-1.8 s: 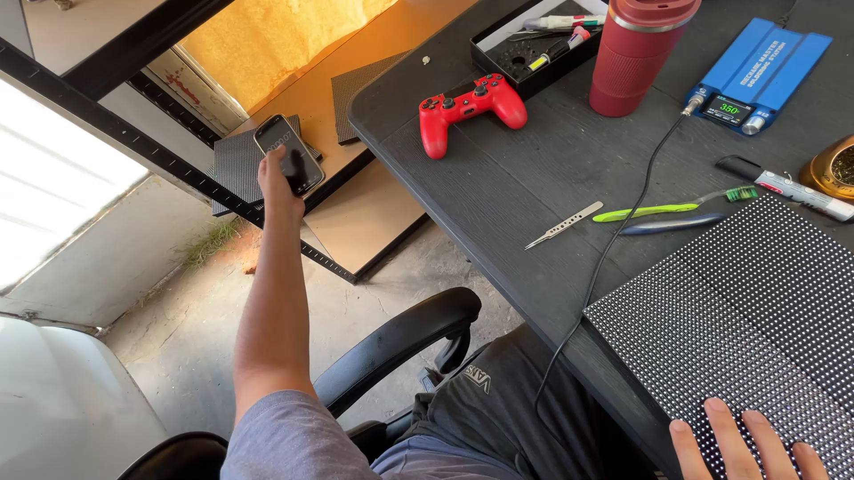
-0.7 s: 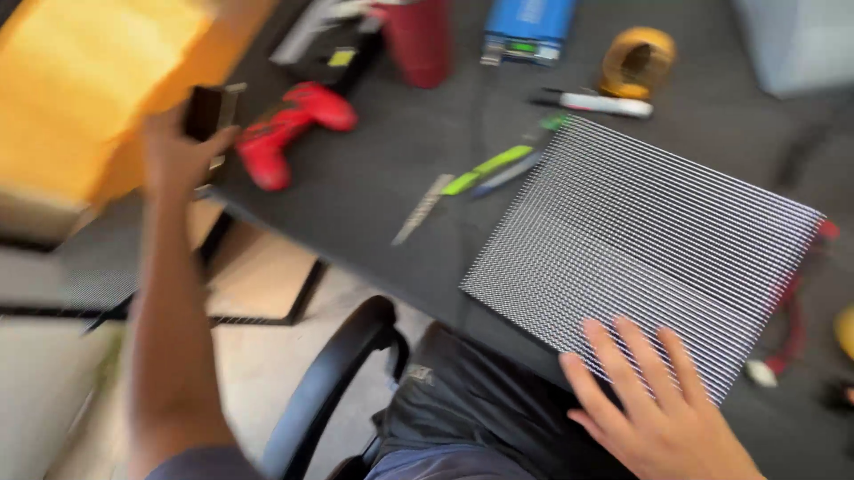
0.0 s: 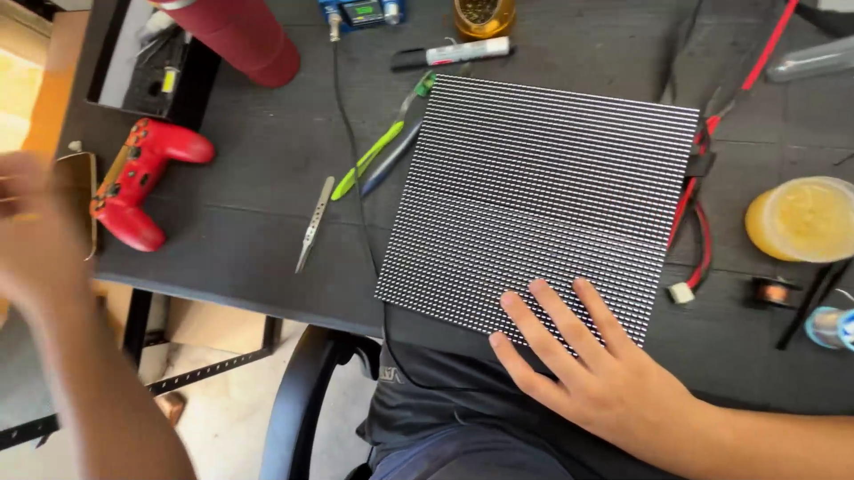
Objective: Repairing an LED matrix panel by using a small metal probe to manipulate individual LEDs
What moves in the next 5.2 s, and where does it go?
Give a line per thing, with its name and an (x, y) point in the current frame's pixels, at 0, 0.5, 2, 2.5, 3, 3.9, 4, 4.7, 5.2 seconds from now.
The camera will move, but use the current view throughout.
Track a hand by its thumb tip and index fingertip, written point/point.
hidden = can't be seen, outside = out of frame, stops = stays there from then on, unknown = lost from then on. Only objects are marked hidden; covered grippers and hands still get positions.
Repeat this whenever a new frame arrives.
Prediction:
metal tweezers (probe): (315, 223) (299, 219) (547, 202) stops
left hand: (20, 160)/(35, 182) (295, 247)/(298, 209) (531, 208)/(534, 193) (525, 207)/(530, 194) stops
right hand: (537, 361)/(499, 336) (535, 347)/(500, 324) (502, 323)/(483, 295) (516, 320)/(481, 297) (516, 319)/(481, 297) stops

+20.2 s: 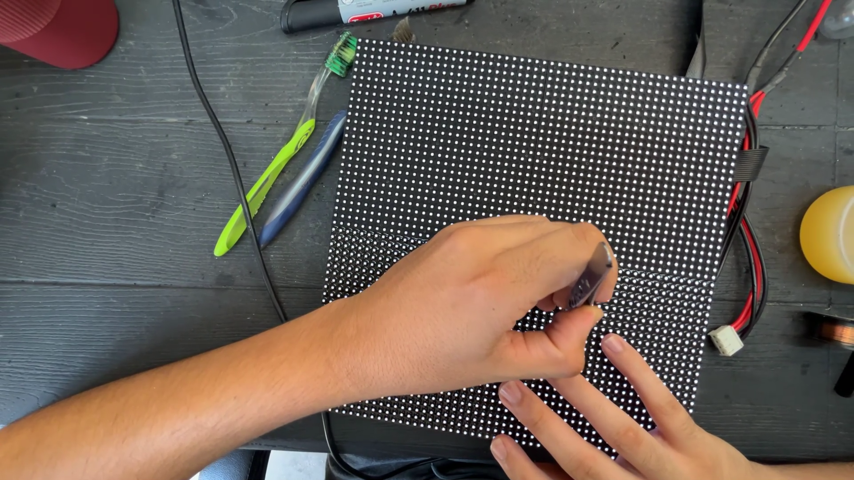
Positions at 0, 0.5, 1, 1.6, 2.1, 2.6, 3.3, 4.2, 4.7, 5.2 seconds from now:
metal tweezers (probe): (588, 280) (588, 280) (586, 276) (586, 276) (586, 277) (585, 279) (587, 279) (588, 279) (599, 228) (715, 256)
left hand: (584, 313)/(588, 303) (586, 313)/(589, 303) (589, 309)/(592, 298) (586, 313)/(591, 298) (582, 315)/(590, 301) (585, 316)/(595, 302) (586, 313)/(593, 299) (593, 310)/(596, 300) (648, 276)/(663, 260) (787, 332)/(743, 305)
right hand: (530, 438)/(491, 432) (529, 440)/(493, 433) (527, 438)/(492, 434) (533, 439)/(495, 433) (537, 438)/(497, 434) (537, 438)/(497, 434) (530, 438)/(495, 433) (529, 442)/(495, 435) (541, 464)/(519, 447) outside/(579, 470)

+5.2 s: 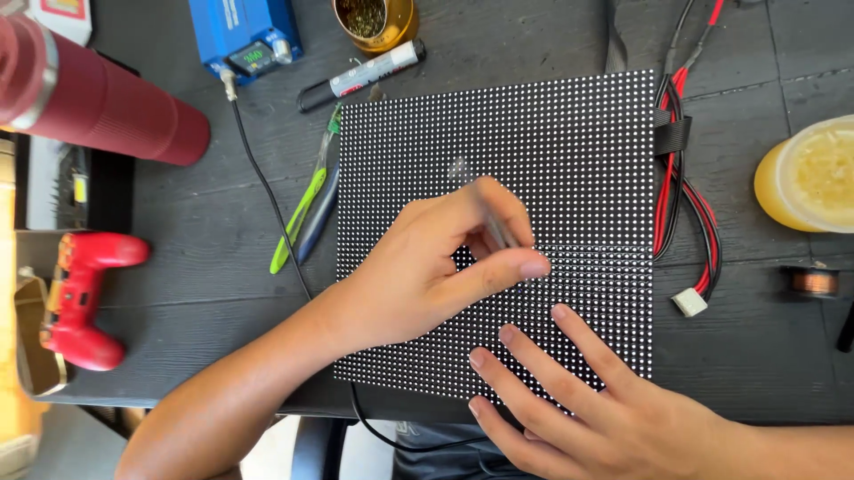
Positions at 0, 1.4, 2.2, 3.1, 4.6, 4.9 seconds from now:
metal tweezers (probe): (491, 220) (545, 221) (544, 218) (547, 221) stops
left hand: (542, 265)/(527, 252) (571, 263)/(557, 252) (572, 261)/(557, 254) (574, 264)/(559, 257) (575, 268)/(561, 257) (578, 271)/(563, 259)
right hand: (507, 434)/(476, 396) (540, 422)/(500, 380) (542, 426)/(502, 382) (543, 421)/(500, 384) stops

